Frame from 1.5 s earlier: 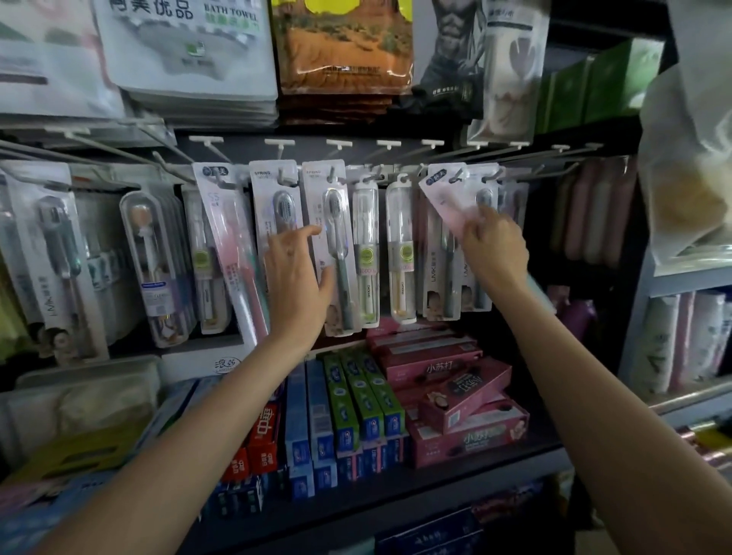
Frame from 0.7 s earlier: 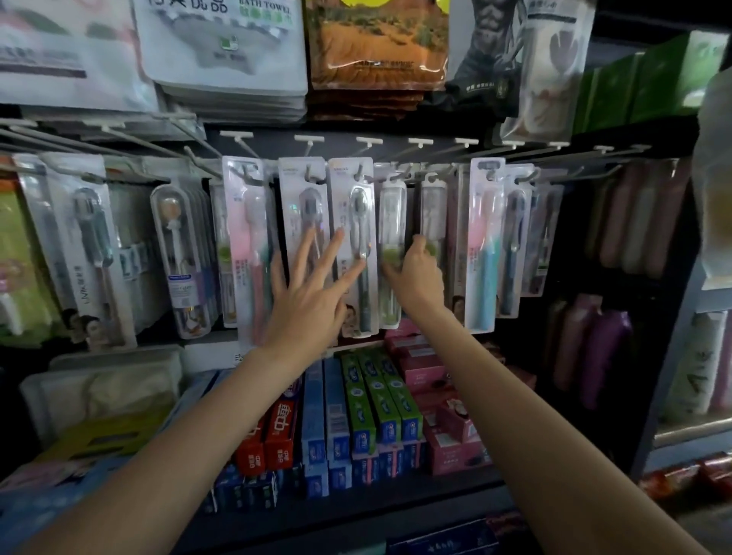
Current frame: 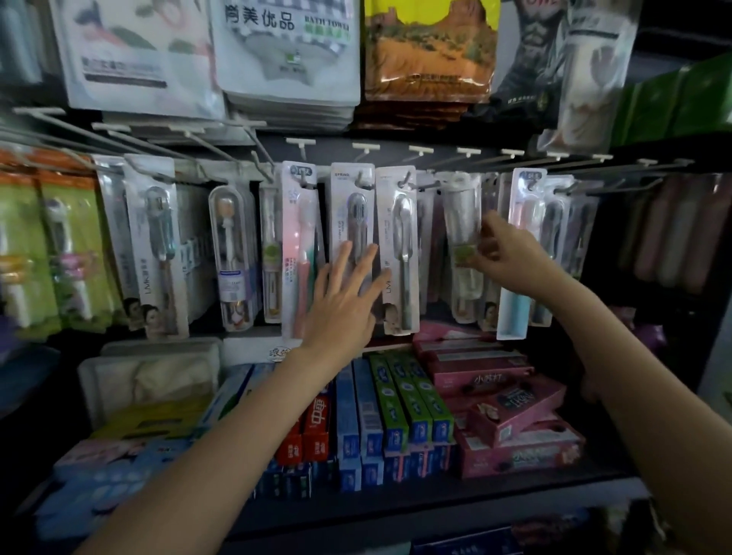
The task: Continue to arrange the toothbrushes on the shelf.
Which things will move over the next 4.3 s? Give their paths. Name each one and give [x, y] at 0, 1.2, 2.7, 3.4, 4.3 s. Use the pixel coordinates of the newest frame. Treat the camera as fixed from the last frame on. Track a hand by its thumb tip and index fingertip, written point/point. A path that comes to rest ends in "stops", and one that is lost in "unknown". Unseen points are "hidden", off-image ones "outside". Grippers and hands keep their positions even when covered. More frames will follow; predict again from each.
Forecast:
clear toothbrush case with green label: [463, 252] [266, 262] [270, 258] [270, 258] hidden
clear toothbrush case with green label: [466, 253] [466, 253] [446, 231] [292, 252] [271, 254]
left hand: [367, 300]/[387, 262] [263, 227]/[255, 198] [347, 296]/[357, 251] [205, 295]/[204, 246] [352, 277]/[324, 239]
right hand: [460, 259]/[475, 241] [290, 258]/[286, 234] [430, 255]/[459, 183] [274, 250]/[281, 193] [392, 305]/[400, 296]

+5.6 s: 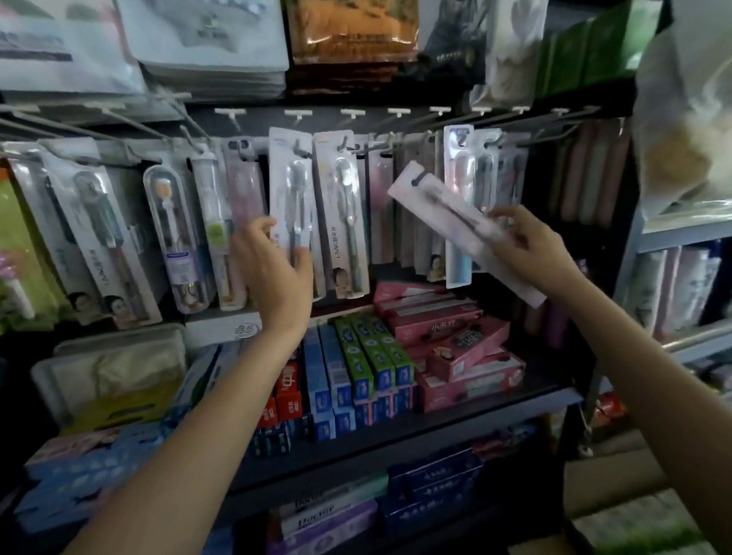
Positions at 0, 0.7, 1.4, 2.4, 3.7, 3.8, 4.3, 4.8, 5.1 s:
dark toothbrush in pale pack: [467, 232] [548, 204] [528, 189] [520, 194] stops
pink toothbrush in pink-teal pack: [247, 206] [247, 206] [247, 206] [247, 206] [247, 206] [247, 206] [247, 206] [255, 221] [247, 224]
left hand: [295, 243]/[274, 222] [444, 227]/[433, 216] [441, 231]/[438, 224] [346, 237]/[339, 217] [269, 257]/[262, 240] [264, 257]/[258, 240] [250, 249]/[237, 232] [257, 231]/[239, 221] [247, 233]/[250, 232]
right hand: [484, 237]/[486, 217] [557, 213]/[560, 195] [516, 209]/[514, 205] [455, 221]/[467, 204] [357, 258]/[358, 255] [358, 257]/[360, 254] [341, 236]/[355, 217] [346, 257]/[359, 239] [342, 250]/[355, 229]

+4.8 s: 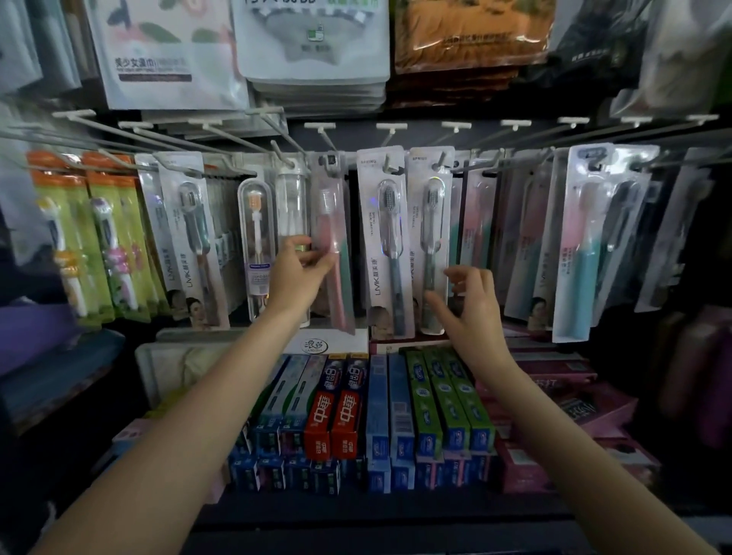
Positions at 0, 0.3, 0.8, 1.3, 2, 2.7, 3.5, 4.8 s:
teal toothbrush in pink-teal pack: [583, 244] [583, 244] [583, 244] [583, 244] [583, 244] [591, 239] [484, 217] [472, 243]
pink toothbrush in pink-teal pack: [333, 240] [324, 243] [341, 277] [512, 278] [497, 239] [504, 216] stops
left hand: [333, 250]/[318, 238] [323, 252]/[326, 251] [336, 304]/[334, 306] [382, 246]/[351, 219] [376, 252]/[369, 248] [380, 251]/[375, 250] [373, 254]/[367, 248] [380, 254]/[373, 251]
right hand: [426, 290]/[445, 270] [422, 282]/[440, 258] [369, 303]/[380, 269] [511, 298]/[519, 277] [495, 267]/[503, 247] [580, 269]/[614, 246] [492, 237]/[500, 206] [570, 288]/[591, 258]

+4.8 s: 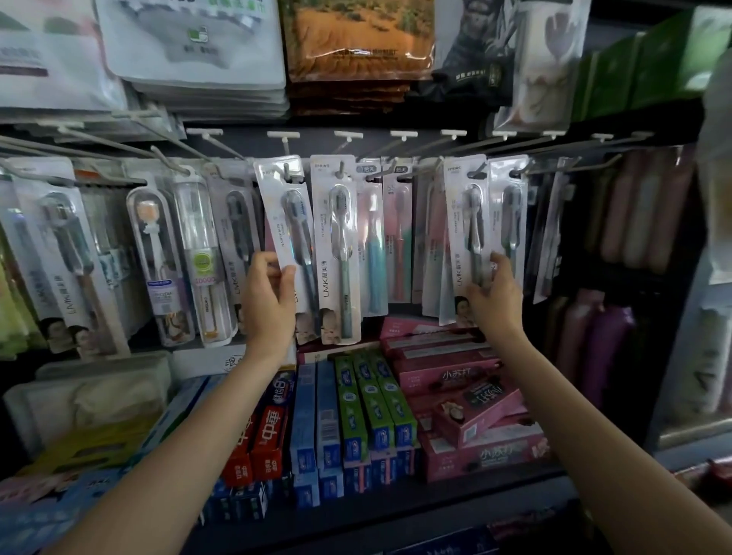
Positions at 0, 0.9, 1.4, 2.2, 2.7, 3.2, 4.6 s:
blue toothbrush in white LMK pack: [291, 246] [266, 247] [270, 248] [281, 250] [284, 253] [273, 249] [282, 237]
green toothbrush in white LMK pack: [336, 249] [359, 235] [366, 234] [410, 256] [395, 238] [359, 224] [359, 224]
clear toothbrush case with green label: hidden [338, 262] [338, 262] [338, 262] [338, 262] [342, 259] [213, 263]
left hand: [290, 262]/[283, 260] [245, 254]/[244, 241] [254, 259]/[252, 246] [267, 261]/[262, 250] [274, 260]/[270, 252] [261, 261]/[258, 254] [112, 286]/[112, 268]
right hand: [470, 284]/[486, 255] [382, 272]/[390, 255] [394, 265]/[399, 249] [432, 273]/[427, 255] [412, 271]/[422, 247] [326, 270]/[348, 248] [220, 265]/[231, 239]

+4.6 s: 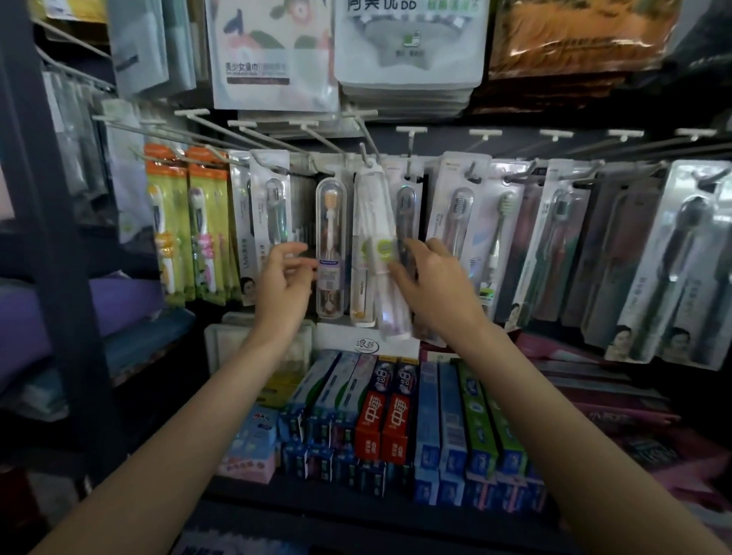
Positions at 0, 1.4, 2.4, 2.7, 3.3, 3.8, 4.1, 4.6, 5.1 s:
blue toothbrush in white LMK pack: [452, 235] [446, 249] [443, 247] [445, 244] [493, 251] stops
clear toothbrush case with green label: [382, 252] [365, 249] stops
green-bristled toothbrush in pale pack: [499, 240] [486, 251] [554, 277] [591, 272] outside outside outside outside outside
left hand: [306, 260]/[308, 244] [440, 273]/[430, 272] [435, 273]/[425, 273] [433, 273]/[427, 266] [684, 282]/[639, 245] [637, 277]/[628, 278] [617, 284]/[617, 278] [622, 287]/[623, 282] [624, 284]/[621, 278]
right hand: [392, 255]/[402, 231] [484, 256]/[500, 242] [543, 274]/[556, 256] [594, 275]/[605, 253] outside outside outside [731, 297]/[723, 286] outside

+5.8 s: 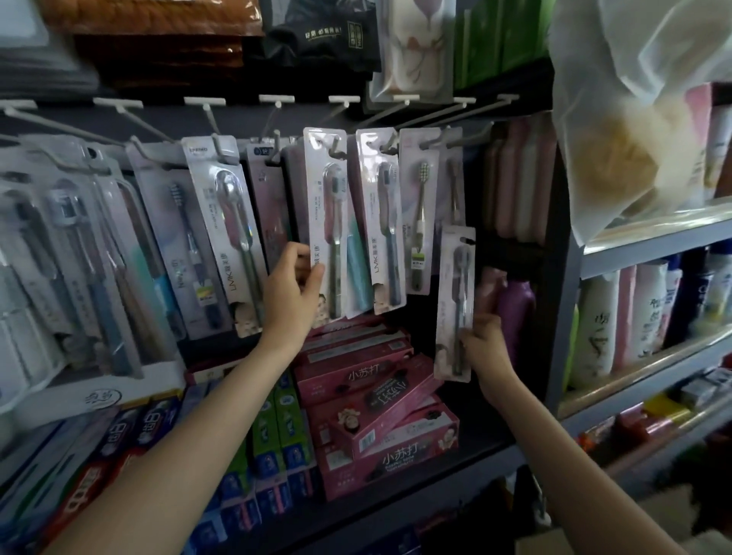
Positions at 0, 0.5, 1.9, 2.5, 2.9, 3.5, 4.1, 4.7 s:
grey-green toothbrush in white LMK pack: [327, 227] [304, 227] stops
grey-blue toothbrush in white LMK pack: [456, 303] [365, 240] [146, 239] [263, 227] [274, 232] [271, 233] hidden hidden
blue-white toothbrush in pale pack: [183, 240] [183, 240] [183, 240] [183, 240] [183, 240] [188, 239] [201, 248] [358, 270]
left hand: [320, 259]/[316, 255] [252, 283]/[248, 254] [77, 305]/[66, 275] [94, 291]/[99, 277] [63, 290]/[64, 283] [76, 290]/[73, 292] [60, 290]/[62, 289] [146, 278]/[125, 217]
right hand: [465, 330]/[470, 318] [397, 301]/[400, 281] [177, 273]/[154, 214] [274, 255]/[267, 212] [277, 261]/[285, 214] [198, 291]/[218, 255] [198, 283]/[212, 228] [374, 309]/[363, 284]

